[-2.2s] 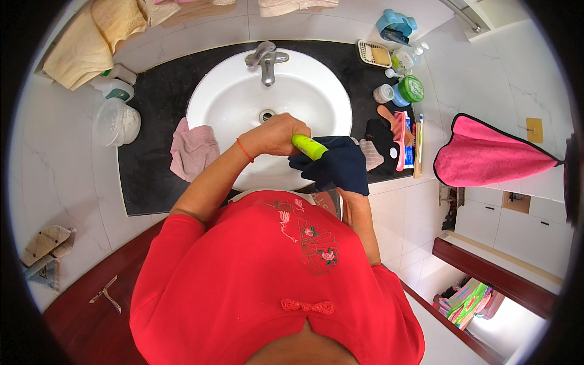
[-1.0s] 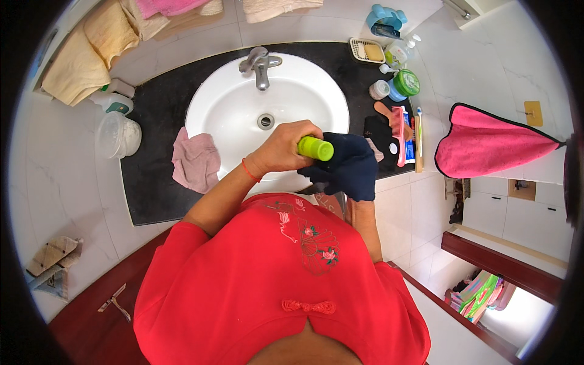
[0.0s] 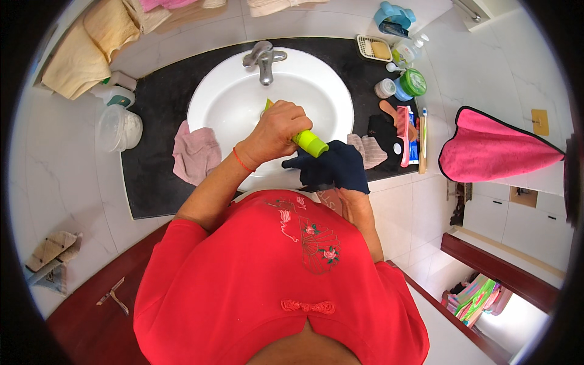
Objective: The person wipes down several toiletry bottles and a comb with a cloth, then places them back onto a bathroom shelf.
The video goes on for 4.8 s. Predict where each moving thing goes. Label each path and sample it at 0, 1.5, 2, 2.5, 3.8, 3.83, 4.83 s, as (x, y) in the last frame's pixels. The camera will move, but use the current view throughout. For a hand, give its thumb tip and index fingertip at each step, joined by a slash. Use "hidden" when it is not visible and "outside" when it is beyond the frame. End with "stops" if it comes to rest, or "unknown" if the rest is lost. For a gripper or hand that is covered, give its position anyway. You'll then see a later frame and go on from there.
lime green tube: (297, 134) (361, 172) (398, 204) (389, 209) (402, 206) (403, 206) (408, 219)
navy blue cloth: (336, 167) (385, 209) (392, 221) (400, 229) (419, 231) (420, 230) (425, 226)
left hand: (301, 136)/(305, 131) (367, 175)/(374, 173) (395, 202)/(409, 204) (387, 210)/(397, 210) (400, 211)/(406, 201) (400, 213)/(406, 201) (402, 230)/(409, 214)
right hand: (310, 163)/(317, 165) (367, 200)/(374, 186) (376, 249)/(376, 239) (388, 233)/(386, 223) (405, 224)/(409, 220) (407, 223)/(411, 219) (417, 217)/(419, 208)

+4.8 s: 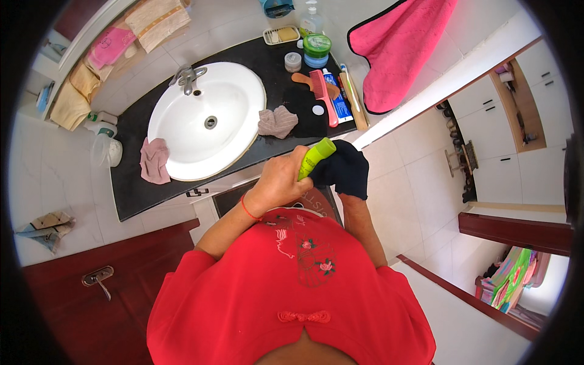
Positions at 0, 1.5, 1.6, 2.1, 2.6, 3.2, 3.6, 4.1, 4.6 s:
lime green tube: (308, 162) (305, 173) (308, 171) (299, 168) (307, 166) (291, 180) (280, 179) (277, 168) (258, 148)
navy blue cloth: (344, 169) (344, 168) (346, 168) (336, 169) (325, 145) (308, 152) (318, 162) (280, 187) (289, 195)
left hand: (306, 177)/(305, 155) (309, 191)/(308, 176) (310, 189)/(310, 181) (288, 152)/(312, 161) (294, 156)/(286, 163) (294, 151)/(282, 144) (268, 138)/(264, 141) (273, 124)/(267, 128) (242, 107)/(247, 109)
right hand: (324, 159)/(323, 147) (324, 159)/(317, 154) (336, 151)/(323, 147) (311, 166)/(309, 142) (307, 137)/(300, 136) (290, 151)/(287, 142) (323, 146)/(312, 145) (272, 172)/(269, 167) (269, 200)/(271, 194)

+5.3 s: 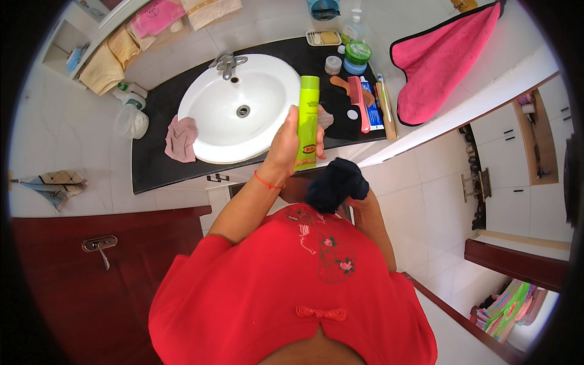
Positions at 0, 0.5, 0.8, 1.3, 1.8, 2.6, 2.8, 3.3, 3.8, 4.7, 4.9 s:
lime green tube: (308, 123) (343, 150) (371, 148) (362, 150) (350, 82) (337, 82) (337, 75) (334, 66) (310, 66) (314, 61) (311, 61)
navy blue cloth: (336, 184) (353, 168) (380, 157) (362, 162) (377, 119) (344, 66) (335, 63) (347, 72) (346, 64) (330, 59) (333, 61)
left hand: (294, 107)/(323, 114) (342, 163)/(339, 146) (346, 191)/(345, 187) (342, 137)/(344, 131) (360, 72)/(365, 68) (341, 87)/(350, 87) (340, 80)/(348, 76) (335, 73)/(335, 54) (312, 44)/(332, 59) (321, 57)/(321, 63) (324, 61)/(317, 56)
right hand: (335, 181)/(327, 175) (343, 155)/(340, 147) (383, 139)/(368, 136) (372, 145)/(359, 138) (391, 113)/(374, 101) (352, 68)/(337, 54) (347, 66)/(335, 52) (333, 64)/(332, 52) (328, 58)/(330, 47) (323, 52)/(319, 47) (320, 53)/(321, 47)

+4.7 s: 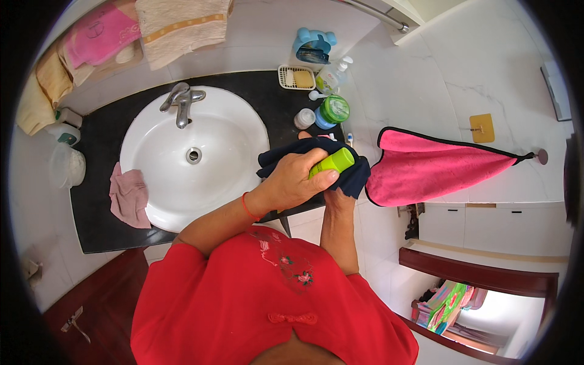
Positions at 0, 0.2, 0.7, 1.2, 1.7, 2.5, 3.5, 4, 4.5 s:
lime green tube: (319, 170) (315, 166) (317, 166) (322, 167) (310, 164) (309, 137) (319, 180) (315, 179) (294, 146)
navy blue cloth: (336, 166) (337, 169) (350, 174) (349, 169) (353, 170) (317, 174) (305, 187) (296, 194) (293, 194)
left hand: (333, 174)/(325, 169) (332, 174)/(323, 160) (327, 174)/(321, 155) (321, 178)/(323, 159) (314, 153)/(326, 148) (307, 123)/(324, 123) (320, 155)/(322, 146) (319, 153)/(320, 143) (294, 110)/(287, 104)
right hand: (330, 156)/(323, 141) (326, 155)/(324, 140) (333, 161)/(332, 158) (327, 163)/(329, 165) (384, 165)/(367, 153) (299, 164)/(310, 146) (326, 156)/(312, 144) (326, 174)/(312, 152) (314, 171)/(289, 164)

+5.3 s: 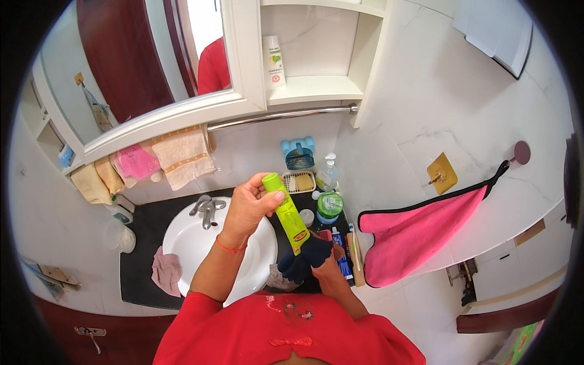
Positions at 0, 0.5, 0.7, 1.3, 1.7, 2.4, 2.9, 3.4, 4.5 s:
lime green tube: (288, 214) (316, 172) (320, 164) (326, 103) (313, 53) (294, 56) (292, 56) (285, 62) hidden
navy blue cloth: (305, 256) (334, 233) (336, 227) (326, 229) (327, 235) (321, 244) (323, 245) (324, 249) (260, 267)
left hand: (282, 194)/(281, 181) (326, 206)/(320, 189) (316, 179)/(311, 168) (328, 80)/(313, 65) (319, 35)/(312, 23) (292, 34)/(286, 28) (286, 29)/(282, 23) (289, 23)/(284, 20) (250, 287)/(247, 279)
right hand: (298, 244)/(296, 247) (319, 217)/(317, 208) (322, 216)/(321, 213) (315, 220)/(314, 220) (313, 236)/(314, 234) (308, 247)/(309, 246) (311, 249)/(313, 250) (324, 266)/(323, 259) (243, 284)/(246, 279)

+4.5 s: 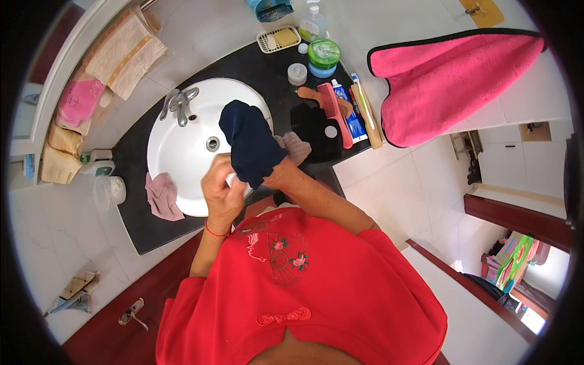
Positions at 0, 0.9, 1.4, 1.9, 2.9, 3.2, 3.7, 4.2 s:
navy blue cloth: (250, 142) (188, 178) (223, 116) (278, 97) (265, 106) stops
pink plastic comb: (335, 112) (335, 109) (366, 124) (369, 124) (354, 75) (311, 47) (278, 25) (270, 60)
brown wooden comb: (322, 99) (322, 99) (322, 99) (329, 99) (315, 68) (296, 36) (263, 21) (262, 55)
left hand: (246, 174)/(239, 165) (174, 162)/(180, 149) (199, 106)/(215, 92) (305, 116)/(311, 104) (320, 81)/(321, 76) (310, 56)/(314, 53) (289, 30)/(296, 27) (274, 63)/(280, 63)
right hand: (236, 173)/(238, 165) (340, 128)/(351, 120) (362, 136)/(362, 138) (363, 140)/(362, 144) (353, 102)/(354, 87) (325, 76)/(326, 60) (310, 64)/(305, 39) (290, 95)/(288, 64)

